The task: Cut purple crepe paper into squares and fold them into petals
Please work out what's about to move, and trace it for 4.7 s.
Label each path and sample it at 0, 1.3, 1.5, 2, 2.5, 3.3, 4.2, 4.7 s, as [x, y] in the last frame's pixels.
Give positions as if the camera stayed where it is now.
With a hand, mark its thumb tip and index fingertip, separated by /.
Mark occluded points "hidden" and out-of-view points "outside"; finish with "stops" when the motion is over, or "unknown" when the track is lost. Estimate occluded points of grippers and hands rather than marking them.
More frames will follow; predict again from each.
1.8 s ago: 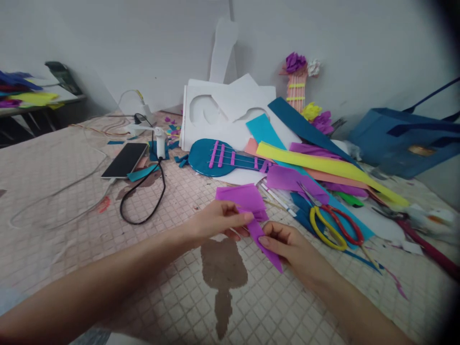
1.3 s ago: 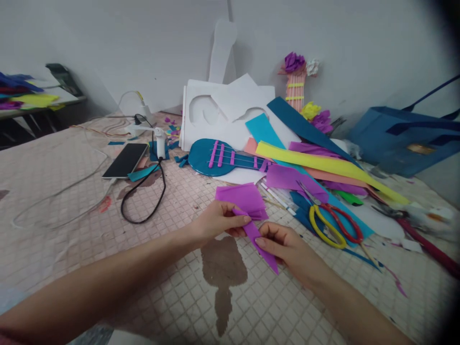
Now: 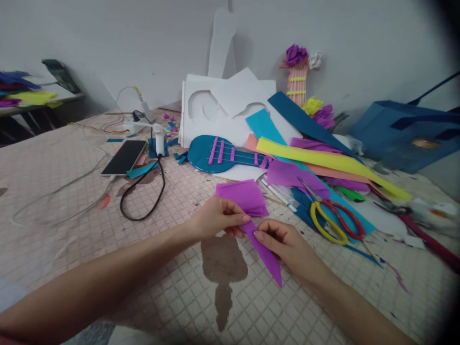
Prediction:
folded purple crepe paper piece: [262, 247] [264, 252] [266, 256] [255, 221] [260, 217] [280, 224] [361, 257] [352, 252]
red and yellow scissors: [327, 212] [327, 212] [327, 212] [327, 212] [327, 212] [327, 212] [363, 207] [352, 271]
left hand: [256, 218]/[247, 225] [258, 231]/[251, 229] [257, 230]/[249, 229] [247, 211]/[237, 210] [246, 203]/[236, 205] [245, 215]/[238, 217] [310, 240]/[309, 243] [300, 233]/[302, 234]
right hand: [254, 232]/[261, 243] [254, 234]/[262, 244] [252, 236]/[260, 245] [257, 238]/[263, 239] [264, 223]/[264, 227] [290, 213]/[290, 217] [356, 211]/[364, 206] [362, 285]/[355, 258]

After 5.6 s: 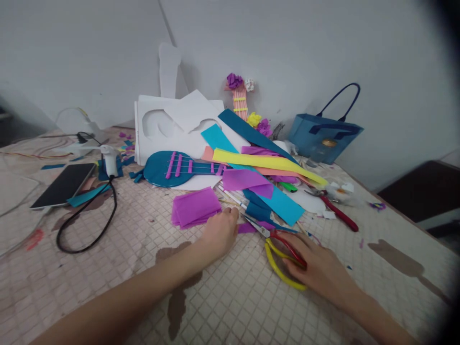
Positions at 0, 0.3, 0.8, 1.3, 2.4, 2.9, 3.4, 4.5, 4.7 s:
folded purple crepe paper piece: [246, 228] [241, 225] [241, 225] [225, 223] [254, 223] [256, 225] [250, 224] [238, 226] [238, 226]
red and yellow scissors: [277, 248] [274, 247] [267, 245] [261, 241] [273, 248] [274, 246] [271, 236] [252, 241] [252, 241]
left hand: [232, 225]/[236, 220] [215, 222]/[217, 223] [185, 205]/[189, 207] [225, 239]/[234, 234] [242, 243]/[248, 239] [241, 243]/[248, 239] [243, 242]/[250, 239] [177, 201]/[183, 197] [178, 203]/[180, 198]
right hand: [289, 256]/[276, 236] [284, 257]/[274, 237] [198, 238]/[197, 237] [254, 230]/[253, 233] [268, 218]/[266, 213] [283, 253]/[276, 234] [278, 243]/[275, 225] [207, 218]/[206, 221] [210, 224]/[208, 227]

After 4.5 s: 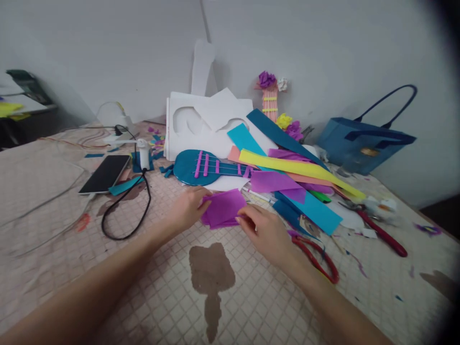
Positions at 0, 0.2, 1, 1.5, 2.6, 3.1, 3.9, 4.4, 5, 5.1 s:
purple crepe paper square: [224, 207] [225, 207] [219, 196] [220, 236] [224, 244] [222, 248] [223, 255] stops
left hand: [208, 200]/[213, 196] [207, 201]/[208, 196] [205, 188]/[203, 188] [213, 218]/[209, 218] [220, 217]/[222, 217] [222, 228]/[222, 222] [209, 200]/[214, 197] [262, 207]/[265, 208] [247, 199]/[253, 200] [238, 194]/[244, 195]
right hand: [242, 221]/[240, 223] [243, 227]/[241, 230] [227, 257]/[224, 261] [257, 219]/[248, 211] [230, 256]/[228, 238] [260, 203]/[258, 205] [273, 199]/[276, 202] [287, 215]/[274, 207] [301, 203]/[287, 196] [306, 212]/[291, 207]

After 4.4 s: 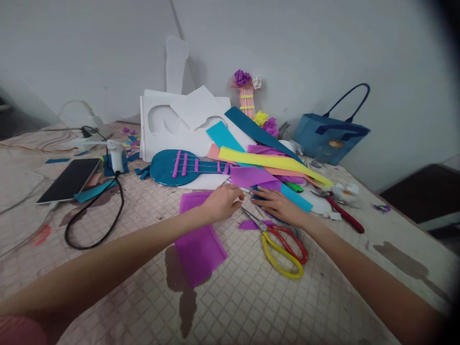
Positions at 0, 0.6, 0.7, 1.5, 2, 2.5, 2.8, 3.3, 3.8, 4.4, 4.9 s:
folded purple crepe paper piece: [249, 225] [249, 225] [249, 225] [249, 225] [249, 225] [249, 225] [249, 225] [249, 225] [249, 225] [249, 225] [260, 210]
red and yellow scissors: [275, 241] [275, 241] [275, 241] [275, 241] [274, 241] [277, 243] [276, 243] [275, 245] [275, 243] [275, 243] [282, 224]
left hand: [238, 202]/[242, 203] [225, 195]/[231, 196] [216, 191]/[222, 192] [204, 188]/[212, 186] [243, 213]/[243, 214] [250, 220]/[244, 219] [248, 221]/[246, 222] [246, 220]/[248, 220] [246, 220]/[249, 221] [248, 218]/[249, 219] [256, 205]/[256, 205]
right hand: [264, 207]/[252, 201] [277, 195]/[264, 190] [281, 203]/[268, 200] [264, 185]/[261, 181] [276, 248]/[275, 234] [269, 221]/[268, 220] [269, 223]/[270, 225] [269, 221]/[269, 224] [269, 221]/[269, 222] [271, 218]/[273, 223] [276, 203]/[277, 208]

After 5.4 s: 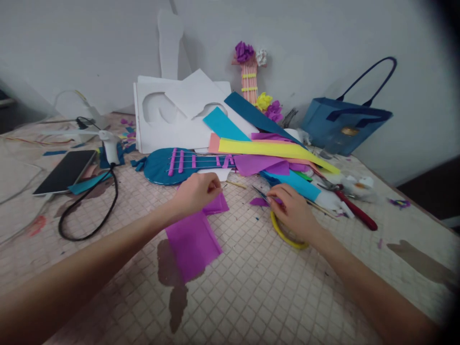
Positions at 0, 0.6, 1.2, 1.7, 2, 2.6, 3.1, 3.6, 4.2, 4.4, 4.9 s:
purple crepe paper square: [193, 244] [196, 241] [203, 232] [213, 210] [199, 212] [201, 211] [205, 231] [205, 218] [206, 227] [209, 242] [201, 244]
left hand: [218, 191]/[219, 191] [183, 209]/[186, 204] [181, 195]/[185, 193] [198, 228]/[213, 207] [199, 223]/[206, 203] [189, 205]/[204, 208] [197, 219]/[203, 217] [196, 228]/[205, 205] [188, 264]/[199, 236] [189, 272]/[197, 235] [188, 263]/[200, 229]
right hand: [270, 200]/[266, 199] [213, 229]/[216, 227] [231, 220]/[220, 222] [226, 215]/[227, 202] [221, 222]/[219, 214] [221, 220]/[222, 215] [222, 234]/[223, 225] [226, 228]/[227, 224] [226, 238]/[226, 237] [232, 234]/[233, 231] [224, 252]/[226, 250]

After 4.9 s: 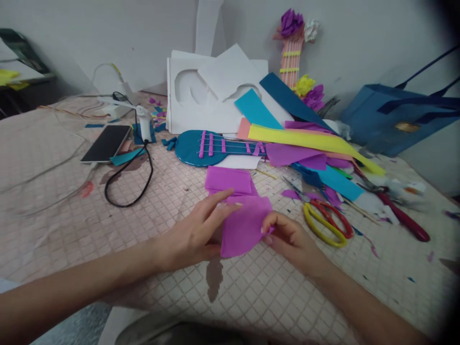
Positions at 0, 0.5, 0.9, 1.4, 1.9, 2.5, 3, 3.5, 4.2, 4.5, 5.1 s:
purple crepe paper square: [245, 225] [235, 229] [234, 233] [234, 232] [235, 230] stops
left hand: [224, 242]/[239, 211] [222, 252]/[229, 253] [215, 252]/[219, 258] [224, 250]/[228, 255] [224, 246]/[235, 233] [225, 243]/[233, 231] [224, 243]/[233, 231] [225, 242]/[234, 231] [226, 241]/[235, 232] [228, 240]/[235, 232] [219, 234]/[228, 221]
right hand: [262, 237]/[264, 236] [260, 254]/[248, 253] [257, 258]/[251, 262] [247, 250]/[247, 256] [241, 245]/[245, 249] [244, 241]/[244, 247] [244, 240]/[244, 245] [244, 240]/[244, 246] [244, 239]/[242, 242] [243, 240]/[239, 245] [242, 242]/[235, 247]

